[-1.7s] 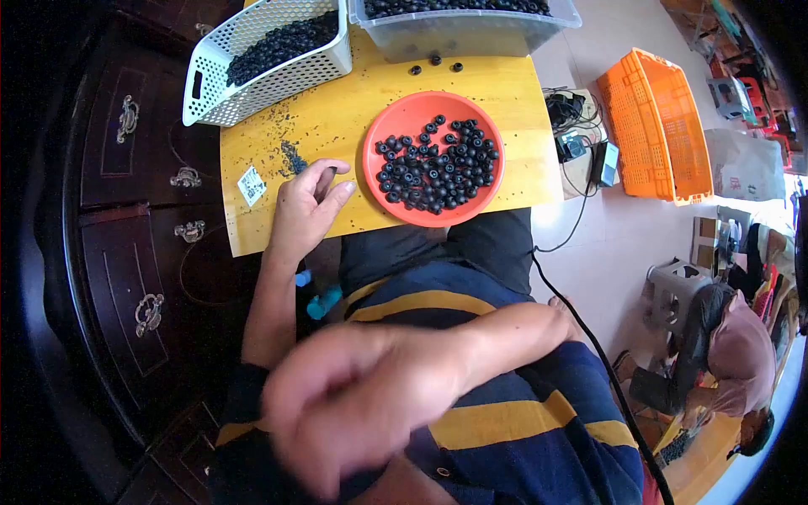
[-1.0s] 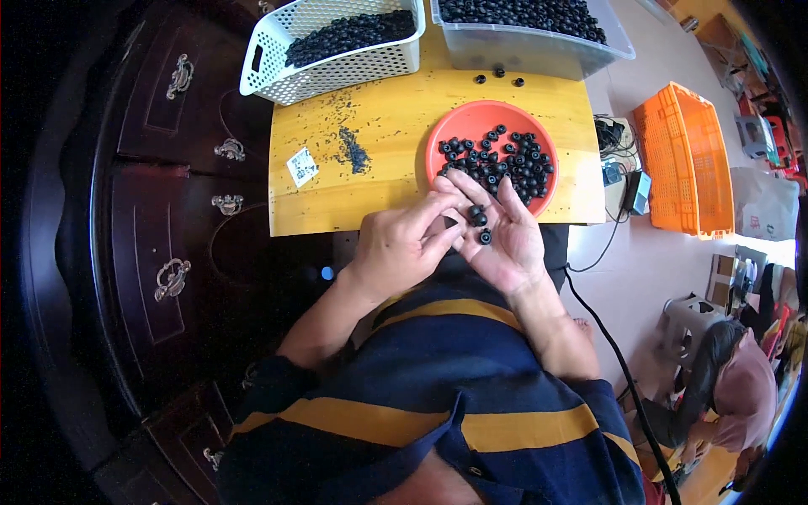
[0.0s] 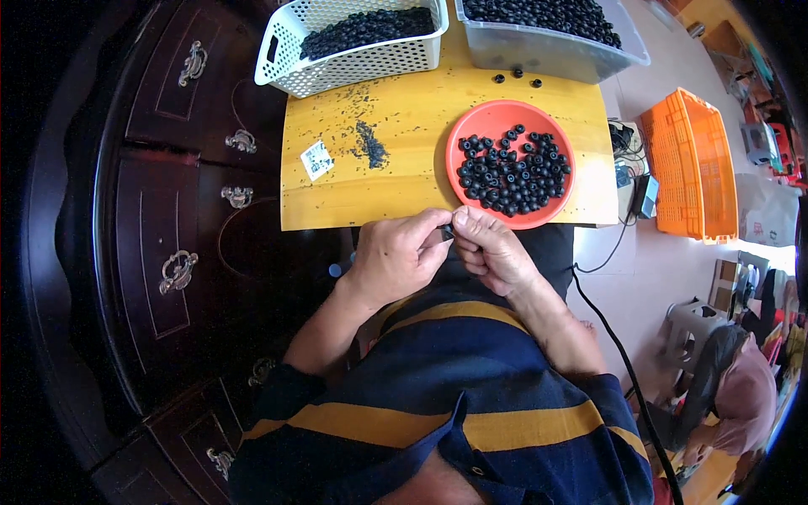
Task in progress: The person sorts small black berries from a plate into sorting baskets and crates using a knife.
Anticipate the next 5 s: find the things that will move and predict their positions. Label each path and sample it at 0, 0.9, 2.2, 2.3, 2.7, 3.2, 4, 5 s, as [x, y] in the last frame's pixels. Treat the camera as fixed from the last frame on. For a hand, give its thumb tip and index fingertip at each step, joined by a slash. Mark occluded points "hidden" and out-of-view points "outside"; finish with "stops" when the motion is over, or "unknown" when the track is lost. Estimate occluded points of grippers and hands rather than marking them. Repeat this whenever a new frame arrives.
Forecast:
small knife with blue handle: [382, 268] [412, 298] [360, 256] [360, 256] [360, 253] [365, 250] [374, 245] hidden
small black berry: [447, 232] [465, 241] [461, 235] [463, 235] [464, 230] hidden hidden hidden
left hand: [444, 239]/[447, 219] [452, 235]/[456, 236] [470, 247]/[438, 234] [473, 248]/[442, 232] [474, 244]/[445, 233] [453, 193]/[436, 186] [486, 236]/[486, 215] [482, 227]/[481, 206]
right hand: [461, 212]/[461, 229] [476, 225]/[468, 248] [472, 214]/[476, 242] [474, 217]/[478, 245] [476, 215]/[475, 241] [480, 204]/[459, 221] [507, 186]/[464, 182] [497, 202]/[488, 212]

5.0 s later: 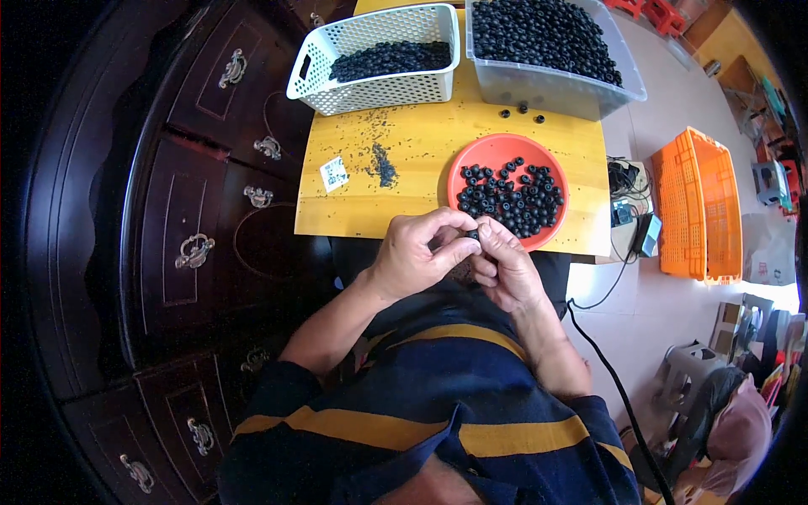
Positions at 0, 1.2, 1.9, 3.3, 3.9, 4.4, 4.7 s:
small knife with blue handle: hidden [369, 237] hidden [398, 251] hidden hidden hidden
small black berry: hidden hidden hidden [489, 250] [480, 235] [477, 226] hidden
left hand: [472, 245]/[471, 226] [481, 258]/[454, 237] [474, 247]/[466, 225] [491, 262]/[492, 241] [481, 248]/[493, 221] [478, 235]/[480, 218] [464, 244]/[466, 231]
right hand: [487, 224]/[479, 233] [480, 225]/[471, 242] [481, 223]/[474, 234] [519, 207]/[476, 201] [489, 229]/[471, 225] [490, 219]/[475, 216] [481, 226]/[463, 230]

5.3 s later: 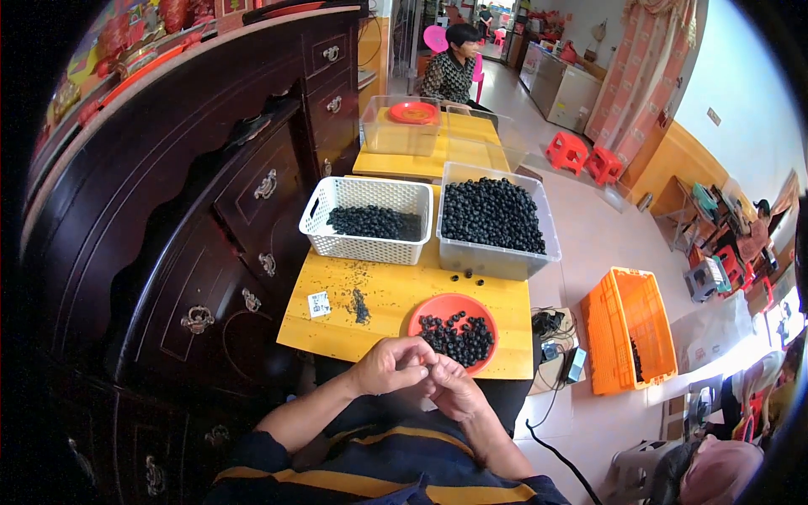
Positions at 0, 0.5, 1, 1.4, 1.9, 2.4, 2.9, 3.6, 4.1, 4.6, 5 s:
small knife with blue handle: hidden hidden [367, 346] [369, 342] [351, 350] [354, 350] [349, 359] [340, 362] [332, 358] [333, 381] [334, 398]
small black berry: hidden hidden [436, 356] [432, 351] [417, 349] [423, 346] [415, 350] [407, 347] [398, 314] [388, 280] hidden
left hand: [423, 370]/[429, 366] [433, 366]/[438, 362] [447, 365]/[432, 352] [447, 358]/[427, 348] [427, 355]/[410, 350] [431, 355]/[412, 346] [426, 357]/[408, 350] [414, 353]/[399, 350] [406, 348]/[389, 349] [374, 330]/[371, 344] [352, 342]/[357, 359]
right hand: [439, 364]/[427, 367] [449, 363]/[440, 368] [452, 351]/[442, 354] [447, 345]/[443, 352] [430, 346]/[429, 351] [437, 345]/[429, 346] [430, 348]/[423, 350] [418, 346]/[413, 348] [409, 339]/[406, 348] [402, 276]/[392, 282] [396, 219]/[386, 221]

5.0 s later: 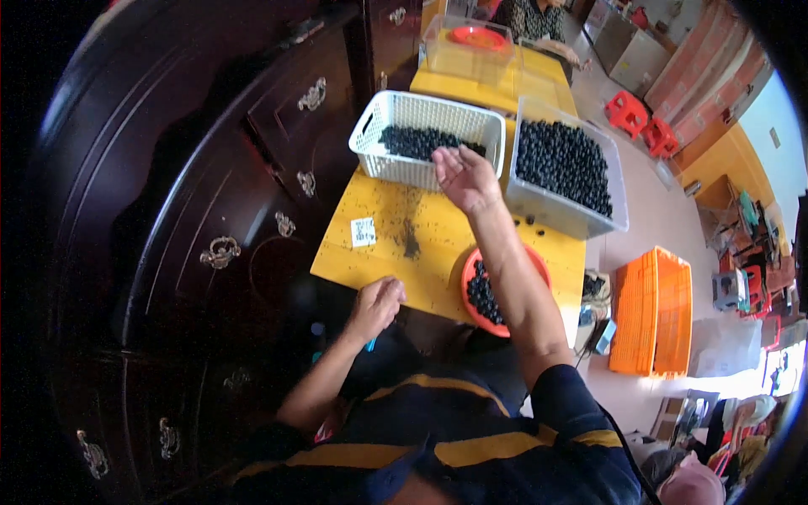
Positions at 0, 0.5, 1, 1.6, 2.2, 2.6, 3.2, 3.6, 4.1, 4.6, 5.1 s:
small knife with blue handle: [371, 343] [404, 349] [428, 340] [428, 339] [428, 338] [428, 340] [427, 339] [428, 339] hidden hidden hidden
handful of black berries: hidden hidden hidden hidden hidden hidden hidden [513, 294] [483, 319] [491, 346] [481, 333]
left hand: [399, 282]/[402, 301] [447, 303]/[443, 293] [468, 297]/[464, 295] [465, 300]/[461, 296] [467, 300]/[462, 296] [467, 300]/[466, 296] [466, 299]/[463, 296] [453, 290]/[449, 278] [469, 295]/[474, 284] [468, 328]/[479, 319] [463, 312]/[465, 297]
right hand: [463, 148]/[451, 148] [478, 270]/[486, 253] [469, 273]/[482, 264] [467, 271]/[481, 265] [472, 261]/[485, 262] [485, 267]/[494, 271] [480, 277]/[487, 273] [524, 264]/[510, 266] [484, 291]/[467, 288] [481, 329]/[451, 294] [475, 301]/[462, 307]

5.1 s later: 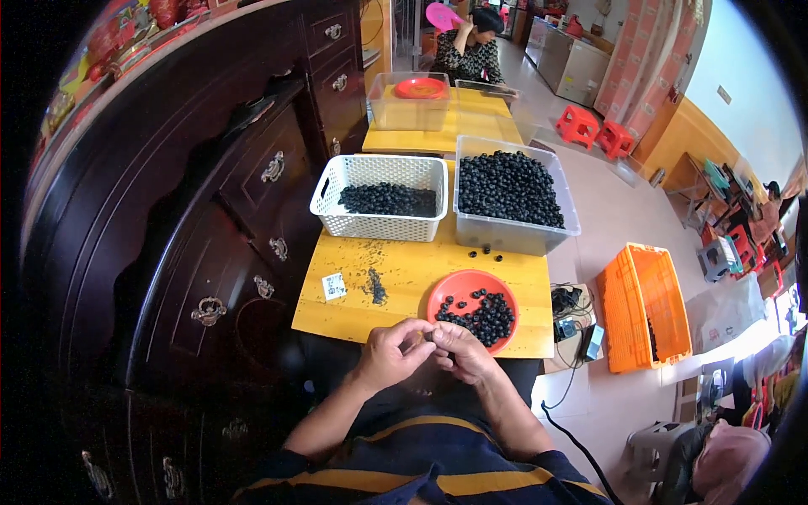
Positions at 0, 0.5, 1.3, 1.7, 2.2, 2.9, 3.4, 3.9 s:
small black berry: [429, 336] [433, 334] [445, 321] [445, 328] [442, 328] stops
left hand: [428, 341]/[427, 327] [431, 341]/[428, 331] [450, 337]/[428, 314] [457, 340]/[434, 322] [454, 339]/[433, 319] [451, 341]/[430, 329] stops
right hand: [438, 329]/[428, 337] [439, 328]/[434, 336] [457, 311]/[442, 324] [456, 317]/[444, 324] [451, 318]/[442, 327] [452, 318]/[447, 331] [452, 313]/[441, 323] [448, 313]/[444, 325]

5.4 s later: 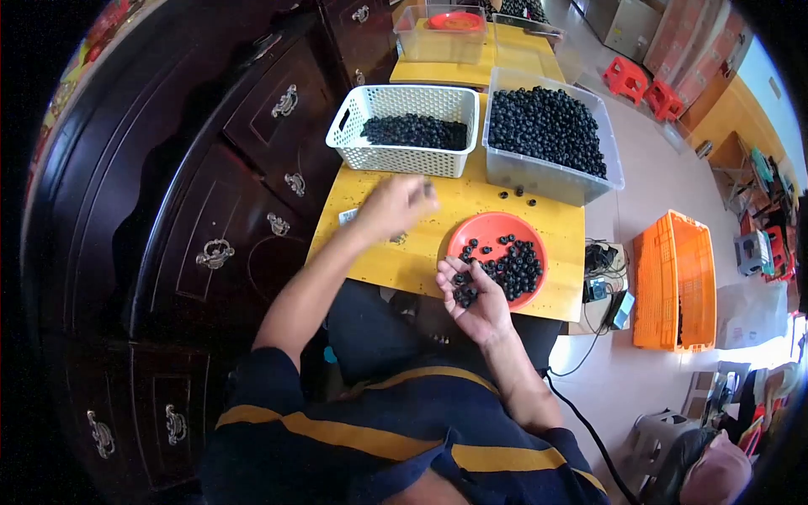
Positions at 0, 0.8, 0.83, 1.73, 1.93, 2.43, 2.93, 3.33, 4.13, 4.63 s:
small knife with blue handle: hidden [380, 297] [379, 298] hidden hidden hidden hidden hidden [360, 284] [365, 279]
handful of black berries: [465, 289] [459, 312] [458, 313] [459, 311] [460, 309] [464, 315] [465, 315] [464, 317] hidden hidden
left hand: [435, 195]/[424, 191] [457, 309]/[461, 292] [456, 310]/[460, 294] [444, 296]/[447, 282] [443, 296]/[448, 279] [449, 304]/[452, 281] [450, 294]/[453, 280] [450, 302]/[429, 285] [452, 316]/[432, 295] [458, 317]/[435, 292]
right hand: [478, 263]/[451, 260] [471, 271]/[436, 271] [471, 271]/[435, 272] [459, 281]/[448, 286] [462, 277]/[448, 284] [459, 285]/[449, 293] [462, 284]/[447, 288] [464, 287]/[451, 293] [459, 295]/[451, 305] unknown

